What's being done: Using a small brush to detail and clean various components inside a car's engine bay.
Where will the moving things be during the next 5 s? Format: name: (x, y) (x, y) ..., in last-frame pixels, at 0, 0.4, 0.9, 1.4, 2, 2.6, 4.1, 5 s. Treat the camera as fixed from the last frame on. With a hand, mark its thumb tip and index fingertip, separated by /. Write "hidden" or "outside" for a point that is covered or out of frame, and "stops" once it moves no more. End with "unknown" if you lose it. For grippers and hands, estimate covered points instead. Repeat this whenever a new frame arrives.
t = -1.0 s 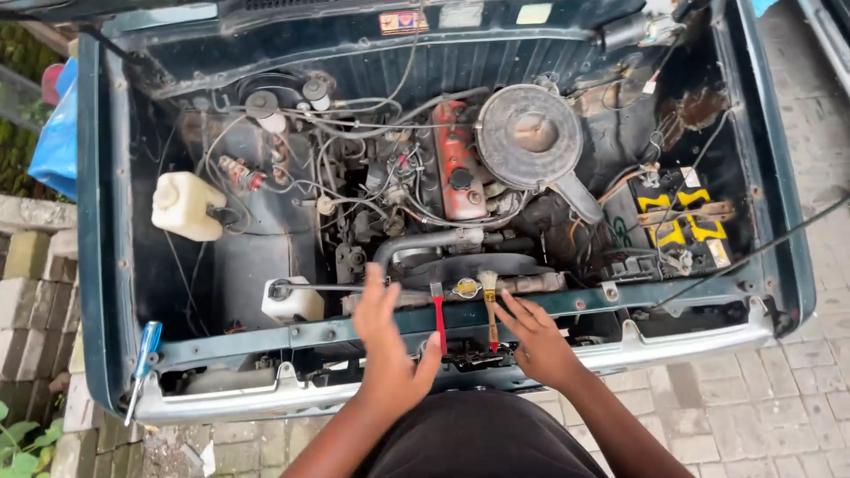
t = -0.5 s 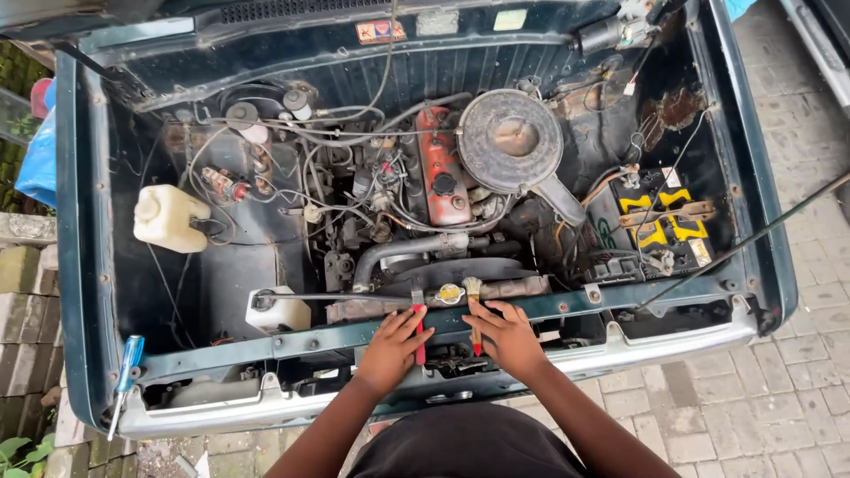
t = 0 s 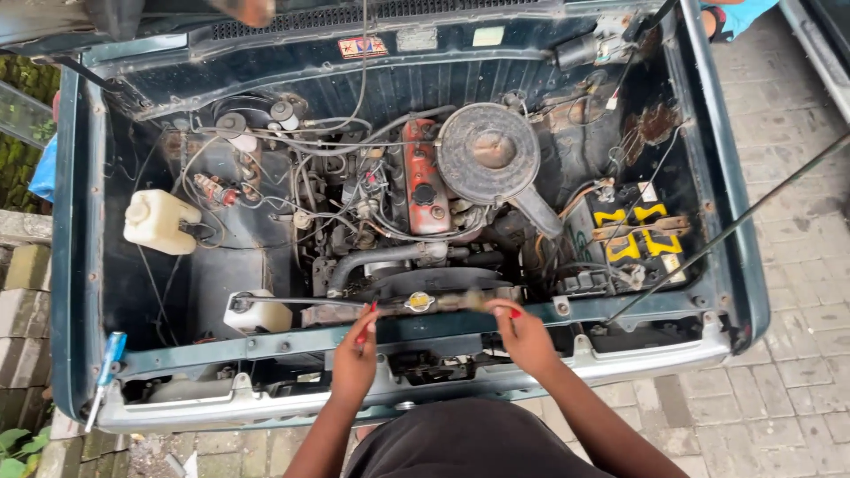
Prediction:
red-handled brush with dark bristles: (365, 325) (363, 337) (349, 334) (299, 333) (356, 303) (389, 290) (401, 289) (399, 281)
yellow brush with red tip: (493, 305) (497, 303) (467, 311) (446, 316) (469, 307) (493, 318) (461, 259) (476, 264)
left hand: (371, 328)/(380, 313) (367, 334)/(374, 318) (341, 337)/(354, 326) (289, 340)/(304, 328) (334, 306)/(355, 299) (389, 292)/(396, 281) (406, 289)/(406, 271) (402, 287)/(403, 268)
right hand: (501, 309)/(490, 310) (504, 311)/(492, 303) (483, 306)/(468, 306) (452, 320)/(443, 313) (480, 313)/(471, 307) (509, 320)/(492, 314) (457, 257)/(463, 270) (478, 255)/(483, 276)

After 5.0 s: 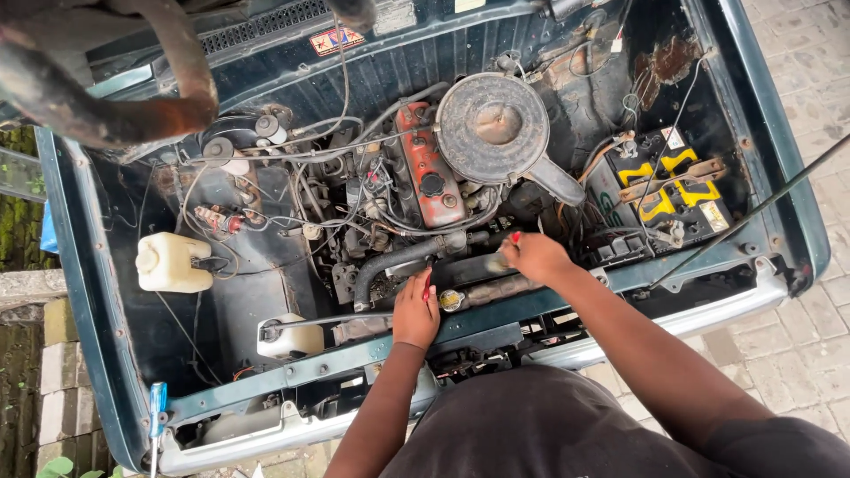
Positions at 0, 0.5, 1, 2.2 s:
red-handled brush with dark bristles: (428, 283) (427, 284) (429, 289) (300, 326)
yellow brush with red tip: (506, 252) (526, 247) (524, 254) (464, 289)
left hand: (432, 289)/(430, 269) (432, 287)/(428, 267) (434, 288)/(430, 268) (318, 334)/(318, 318)
right hand: (507, 243)/(515, 264) (522, 242)/(534, 262) (518, 256)/(534, 264) (468, 299)/(468, 278)

